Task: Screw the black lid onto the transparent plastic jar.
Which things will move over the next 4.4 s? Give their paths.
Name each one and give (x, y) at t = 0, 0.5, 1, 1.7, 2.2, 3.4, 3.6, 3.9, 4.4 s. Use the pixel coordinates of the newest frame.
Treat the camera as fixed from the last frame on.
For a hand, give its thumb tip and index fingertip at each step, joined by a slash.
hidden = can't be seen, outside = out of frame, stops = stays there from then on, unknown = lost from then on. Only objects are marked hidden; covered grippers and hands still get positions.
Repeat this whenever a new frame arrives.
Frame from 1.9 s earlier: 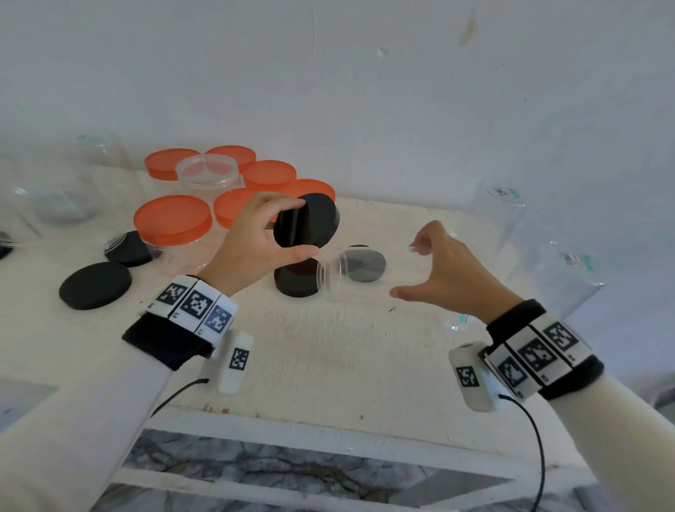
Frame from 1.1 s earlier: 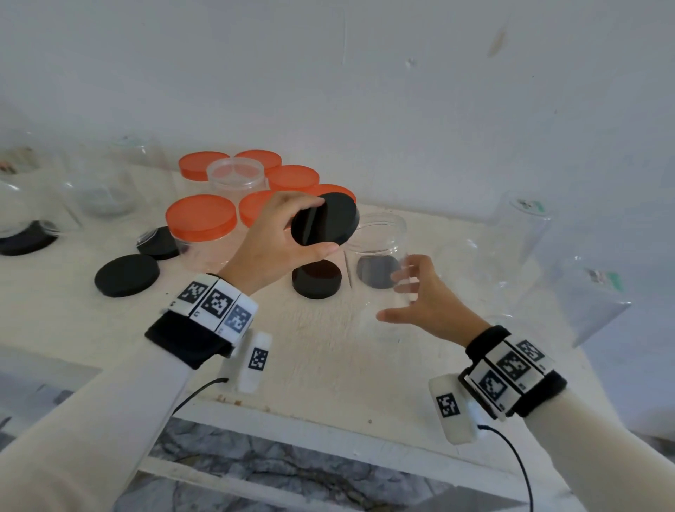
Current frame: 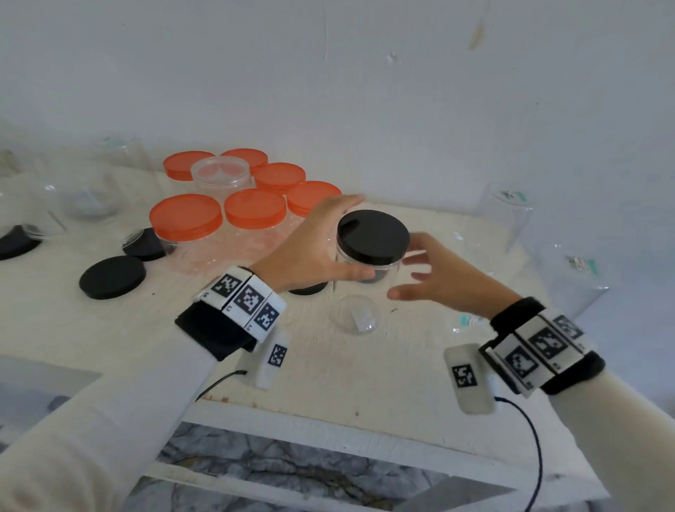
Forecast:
left hand: (375, 271)/(365, 202) (394, 281)/(367, 228) (370, 289)/(370, 239) (369, 289)/(369, 231) (374, 290)/(371, 228) (376, 287)/(373, 232) (376, 293)/(372, 233) (384, 290)/(369, 233) (382, 294)/(372, 228)
right hand: (383, 294)/(393, 241) (366, 269)/(341, 214) (395, 274)/(328, 241) (391, 277)/(329, 242) (364, 274)/(329, 225) (379, 281)/(328, 241) (358, 281)/(338, 239) (340, 268)/(356, 234) (359, 281)/(342, 239)

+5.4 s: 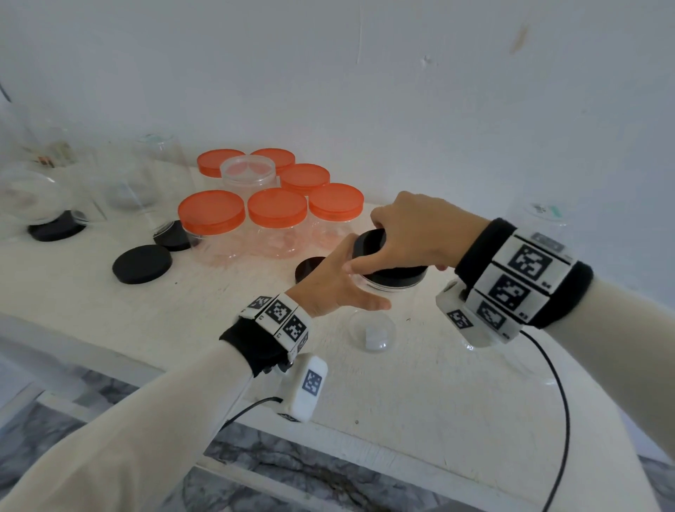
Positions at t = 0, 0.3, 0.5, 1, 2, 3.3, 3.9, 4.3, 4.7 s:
black screw lid: (388, 258) (385, 256) (390, 259) (391, 258) (390, 259) (387, 262) (417, 169) (400, 179) (391, 172)
transparent plastic jar: (379, 306) (379, 306) (382, 308) (382, 308) (381, 309) (382, 311) (392, 199) (381, 209) (377, 204)
left hand: (389, 304)/(381, 246) (392, 305)/(391, 231) (397, 306)/(382, 246) (394, 306)/(378, 246) (394, 306)/(381, 235) (391, 310)/(387, 245) (308, 217)/(315, 196) stops
right hand: (345, 267)/(390, 241) (394, 295)/(340, 255) (355, 275)/(370, 247) (353, 273)/(368, 239) (359, 281)/(350, 242) (385, 293)/(351, 242) (402, 191)/(402, 142) (387, 196)/(393, 159) (379, 199)/(386, 165)

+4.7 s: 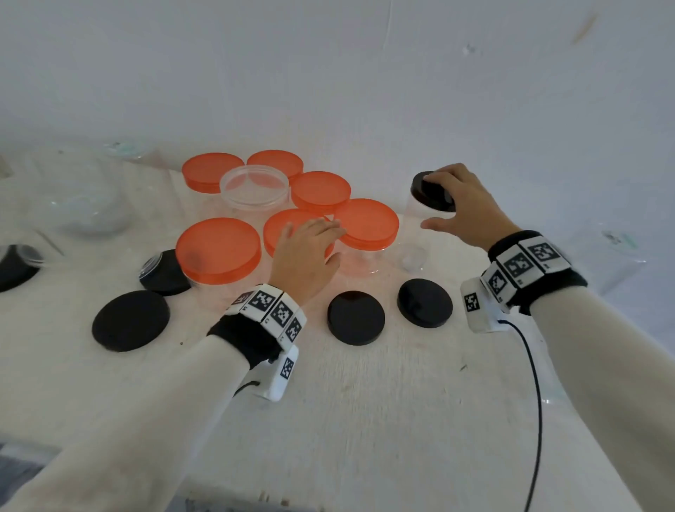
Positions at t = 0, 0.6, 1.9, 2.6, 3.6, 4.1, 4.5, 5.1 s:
black screw lid: (433, 190) (428, 167) (439, 167) stops
transparent plastic jar: (421, 230) (416, 205) (450, 208) stops
black screw lid: (424, 303) (424, 303) (424, 303) (424, 303) (443, 280) (422, 247) (452, 264) (450, 264)
transparent plastic jar: (567, 359) (567, 359) (567, 359) (567, 359) (545, 310) (483, 307) (441, 321) (448, 325)
left hand: (338, 248)/(345, 222) (336, 249)/(345, 223) (336, 252)/(343, 223) (443, 300)/(451, 270) (458, 309)/(450, 265) (439, 276)/(427, 227) (469, 294)/(457, 243) (469, 307)/(449, 230)
right hand: (421, 223)/(426, 180) (418, 198)/(425, 158) (496, 335)/(504, 282) (506, 335)/(531, 280) (511, 323)/(553, 274) (463, 316)/(489, 275) (429, 321)/(449, 275) (449, 325)/(456, 260)

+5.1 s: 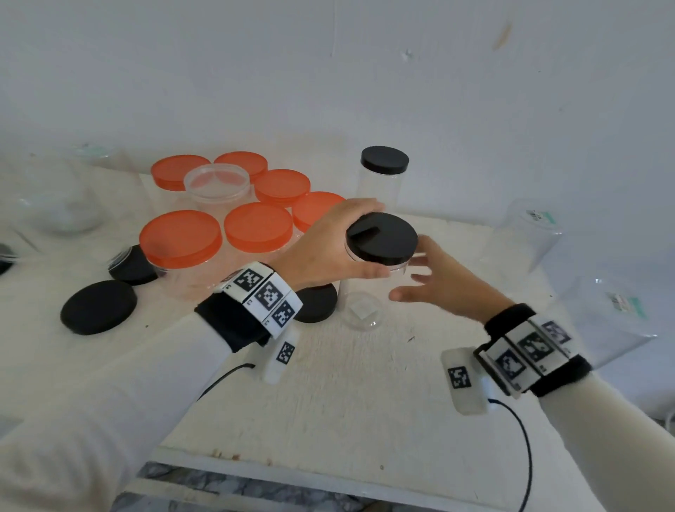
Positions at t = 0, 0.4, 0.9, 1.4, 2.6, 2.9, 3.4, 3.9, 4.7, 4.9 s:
left hand: (394, 272)/(383, 210) (391, 290)/(363, 225) (384, 290)/(374, 234) (379, 291)/(373, 234) (378, 294)/(372, 235) (378, 296)/(372, 237) (378, 298)/(374, 234) (377, 296)/(379, 237) (383, 299)/(377, 238) (389, 300)/(378, 236)
right hand: (383, 293)/(396, 239) (372, 263)/(354, 203) (393, 270)/(337, 229) (391, 274)/(338, 233) (403, 273)/(345, 239) (398, 276)/(341, 239) (392, 277)/(337, 240) (405, 277)/(340, 250) (349, 267)/(377, 236) (349, 268)/(375, 231)

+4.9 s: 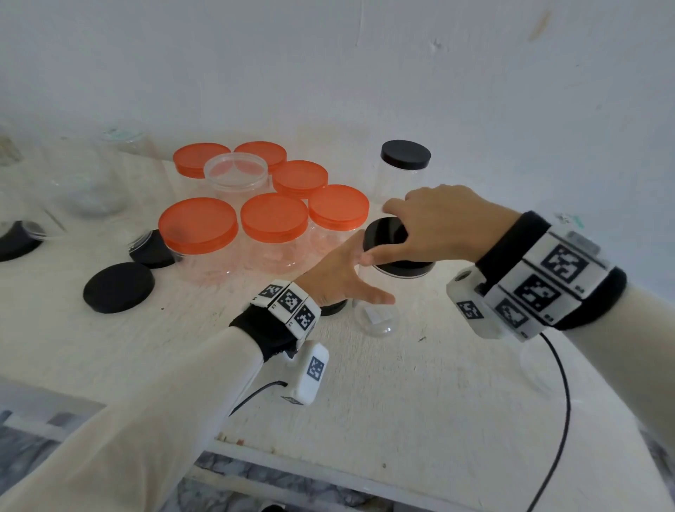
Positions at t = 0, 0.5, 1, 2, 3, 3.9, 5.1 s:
black screw lid: (399, 247) (400, 248) (401, 249) (396, 249) (401, 250) (424, 251) (448, 175)
transparent plastic jar: (384, 293) (385, 294) (385, 295) (385, 293) (387, 295) (411, 295) (436, 213)
left hand: (401, 298)/(394, 233) (400, 297)/(390, 236) (400, 300)/(391, 236) (398, 301)/(394, 227) (401, 302)/(391, 235) (384, 288)/(379, 226) (360, 217)/(359, 196)
right hand: (363, 263)/(391, 227) (359, 258)/(394, 228) (365, 262)/(387, 228) (410, 286)/(356, 239) (382, 277)/(359, 224) (423, 278)/(391, 219) (433, 207)/(450, 166)

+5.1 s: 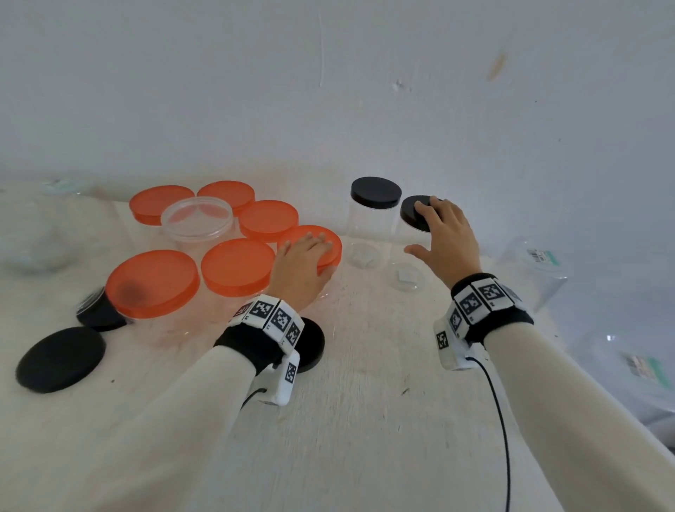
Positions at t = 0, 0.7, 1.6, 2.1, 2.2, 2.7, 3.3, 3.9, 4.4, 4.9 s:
glossy black screw lid: (302, 344) (302, 344) (302, 344) (302, 344) (302, 344) (304, 348) (307, 330) (307, 273) (365, 284) (382, 286)
transparent plastic jar: (622, 375) (622, 375) (579, 392) (513, 361) (484, 347) (403, 314) (397, 295) (384, 310) (371, 325) (370, 328)
left hand: (332, 260)/(330, 237) (332, 260)/(332, 238) (330, 263)/(327, 239) (337, 263)/(334, 225) (341, 272)/(345, 236) (300, 380)/(324, 324) (315, 359)/(327, 297) (321, 301)/(325, 242) (380, 314)/(383, 258) (397, 313)/(397, 262)
right hand: (407, 246)/(421, 203) (400, 237)/(424, 189) (538, 391)/(553, 319) (513, 395)/(504, 313) (489, 390)/(494, 308) (415, 356)/(441, 293) (390, 346)/(422, 297) (378, 352)/(406, 302) (371, 351)/(387, 309) (371, 350)/(389, 315)

